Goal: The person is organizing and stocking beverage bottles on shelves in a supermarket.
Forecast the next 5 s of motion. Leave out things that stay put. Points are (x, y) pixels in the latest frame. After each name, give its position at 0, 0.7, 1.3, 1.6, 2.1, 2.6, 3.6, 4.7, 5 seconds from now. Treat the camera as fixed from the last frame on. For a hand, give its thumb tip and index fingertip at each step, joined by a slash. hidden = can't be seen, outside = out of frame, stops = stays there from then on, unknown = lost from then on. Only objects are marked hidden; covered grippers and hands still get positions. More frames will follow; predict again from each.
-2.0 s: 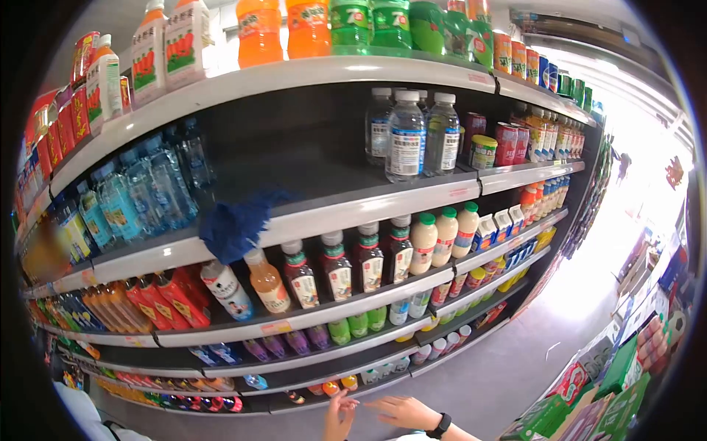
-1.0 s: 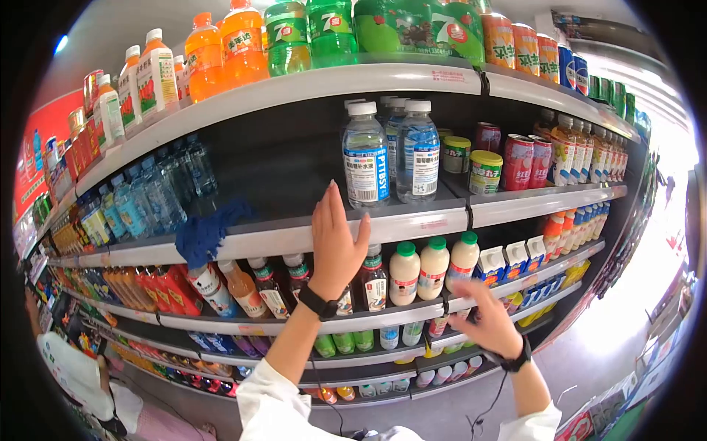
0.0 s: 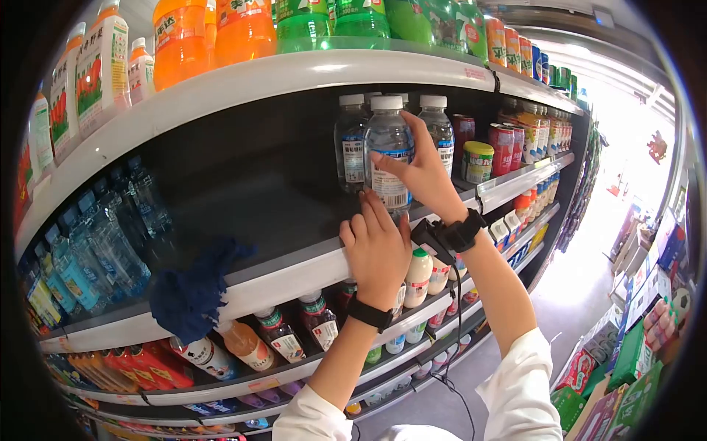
clear water bottle with blue label: (390, 158) (399, 158) (457, 153) (479, 233) (532, 326) (570, 332) (621, 319) (656, 343) (656, 344)
left hand: (402, 217)/(369, 192) (408, 218)/(375, 189) (448, 209)/(424, 166) (484, 271)/(455, 220) (538, 338)/(530, 311) (576, 330)/(577, 318) (622, 298)/(630, 299) (659, 317)/(665, 318) (657, 316)/(662, 319)
right hand: (374, 161)/(401, 114) (387, 174)/(416, 128) (470, 183)/(493, 120) (523, 263)/(527, 199) (558, 319)/(562, 301) (593, 316)/(598, 312) (633, 294)/(643, 299) unknown

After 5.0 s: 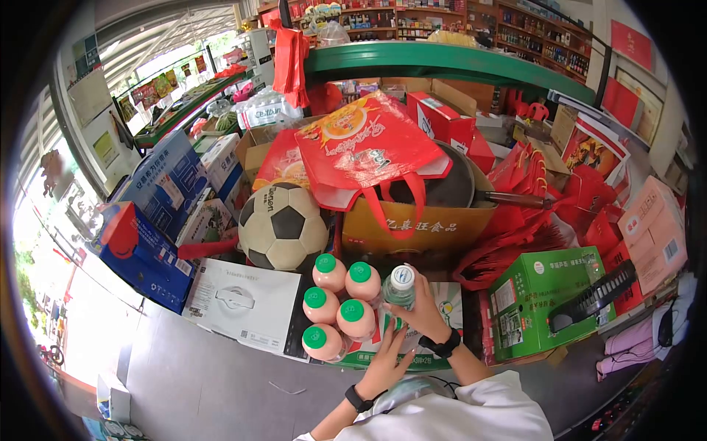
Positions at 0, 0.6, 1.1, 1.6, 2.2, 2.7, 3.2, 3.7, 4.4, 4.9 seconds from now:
left hand: (414, 355)/(407, 326) (404, 419)/(400, 399) outside outside outside unknown
right hand: (389, 307)/(409, 266) (411, 404)/(431, 373) outside outside outside unknown

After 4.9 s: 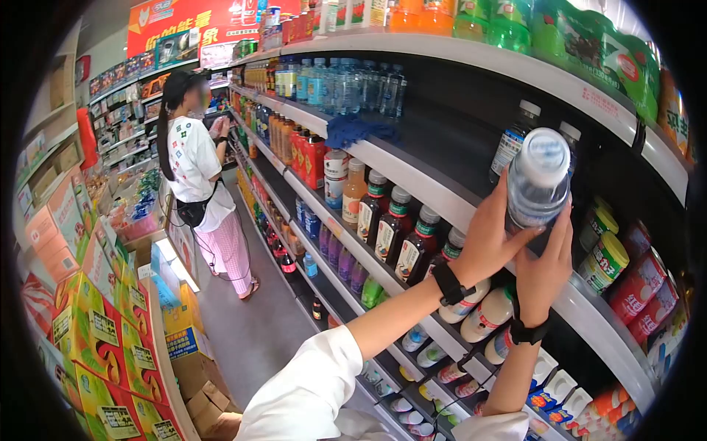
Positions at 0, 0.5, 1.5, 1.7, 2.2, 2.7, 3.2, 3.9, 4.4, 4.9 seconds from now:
clear water bottle with blue label: (538, 185) (454, 352) (293, 369) (282, 367) (287, 376) (369, 400) (413, 427) outside outside outside
left hand: (539, 233)/(506, 167) (445, 391)/(465, 366) (296, 397)/(308, 378) (287, 395)/(299, 379) (291, 402)/(302, 378) (366, 423)/(371, 395) outside/(404, 415) outside outside outside
right hand: (532, 232)/(566, 197) (439, 383)/(495, 360) (293, 397)/(306, 378) (278, 395)/(291, 373) (284, 403)/(296, 383) (360, 424)/(388, 408) outside/(434, 426) outside outside outside

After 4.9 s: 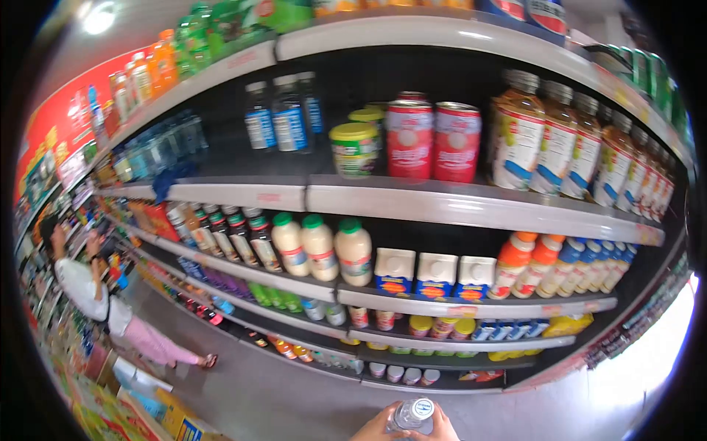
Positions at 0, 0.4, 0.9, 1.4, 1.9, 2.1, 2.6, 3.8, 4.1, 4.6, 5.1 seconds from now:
clear water bottle with blue label: (411, 418) (432, 374) (419, 386) outside hidden hidden hidden hidden hidden hidden hidden
left hand: (408, 435)/(402, 407) (425, 393)/(425, 364) (400, 394)/(422, 372) outside outside unknown
right hand: (409, 434)/(426, 402) (423, 382)/(448, 352) (408, 385)/(445, 376) outside unknown

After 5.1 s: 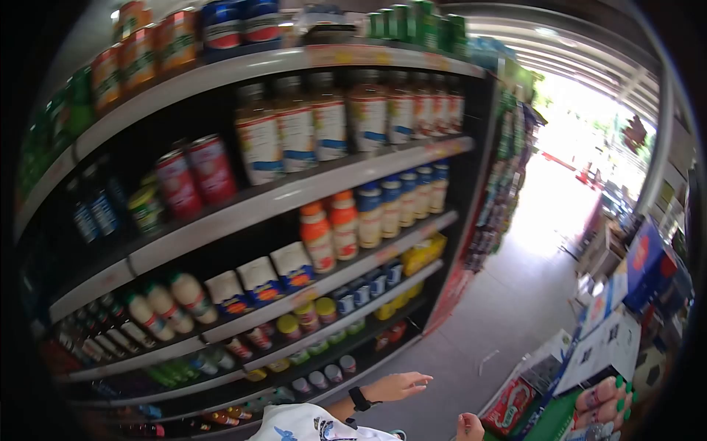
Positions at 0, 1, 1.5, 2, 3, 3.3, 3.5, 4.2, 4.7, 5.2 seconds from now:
clear water bottle with blue label: hidden (81, 222) (81, 222) (81, 222) (76, 221) (76, 223) (66, 227) (44, 295) (113, 350) (204, 390)
left hand: (422, 389)/(430, 378) (185, 415)/(182, 403) (132, 386)/(126, 366) (51, 316)/(54, 299) (61, 223)/(70, 216) (62, 235)/(65, 223) (57, 241)/(60, 228) (59, 326)/(38, 285) (129, 386)/(115, 332) (206, 419)/(217, 377)
right hand: (463, 419)/(464, 416) (215, 420)/(214, 417) (217, 383)/(211, 377) (178, 359)/(163, 337) (67, 236)/(82, 195) (80, 228)/(80, 187) (65, 247)/(73, 210) unknown

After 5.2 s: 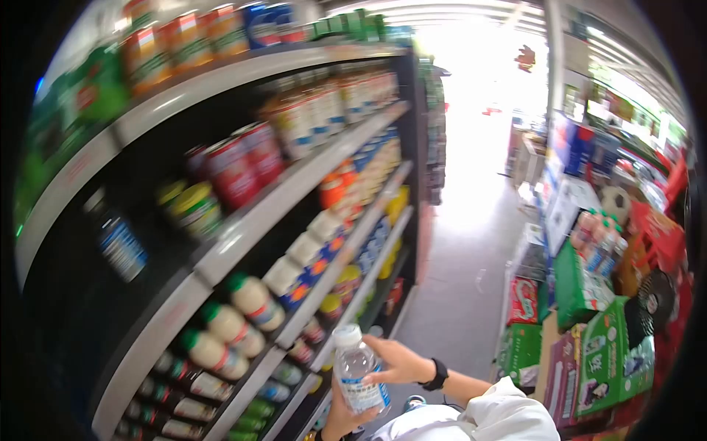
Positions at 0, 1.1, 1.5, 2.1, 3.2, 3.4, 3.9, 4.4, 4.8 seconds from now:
clear water bottle with blue label: (360, 375) (526, 261) (563, 234) (579, 252) (606, 263) stops
small black desk fan: (652, 303) (652, 303) (652, 303) (652, 303) (652, 303) (652, 303) (640, 293) (639, 303) (641, 292)
left hand: (376, 409)/(343, 368) (521, 262)/(529, 239) (557, 229)/(565, 212) (571, 239)/(580, 226) (604, 253)/(611, 254) (620, 244)/(628, 243) (626, 276)/(632, 267) (622, 285)/(628, 275) (616, 277)/(626, 268)
right hand: (360, 383)/(357, 338) (537, 241)/(549, 238) (563, 208)/(579, 205) (579, 220)/(593, 218) (615, 228)/(626, 235) (617, 233)/(622, 227) (637, 280)/(657, 297) (625, 303)/(649, 315) (629, 309)/(638, 308)

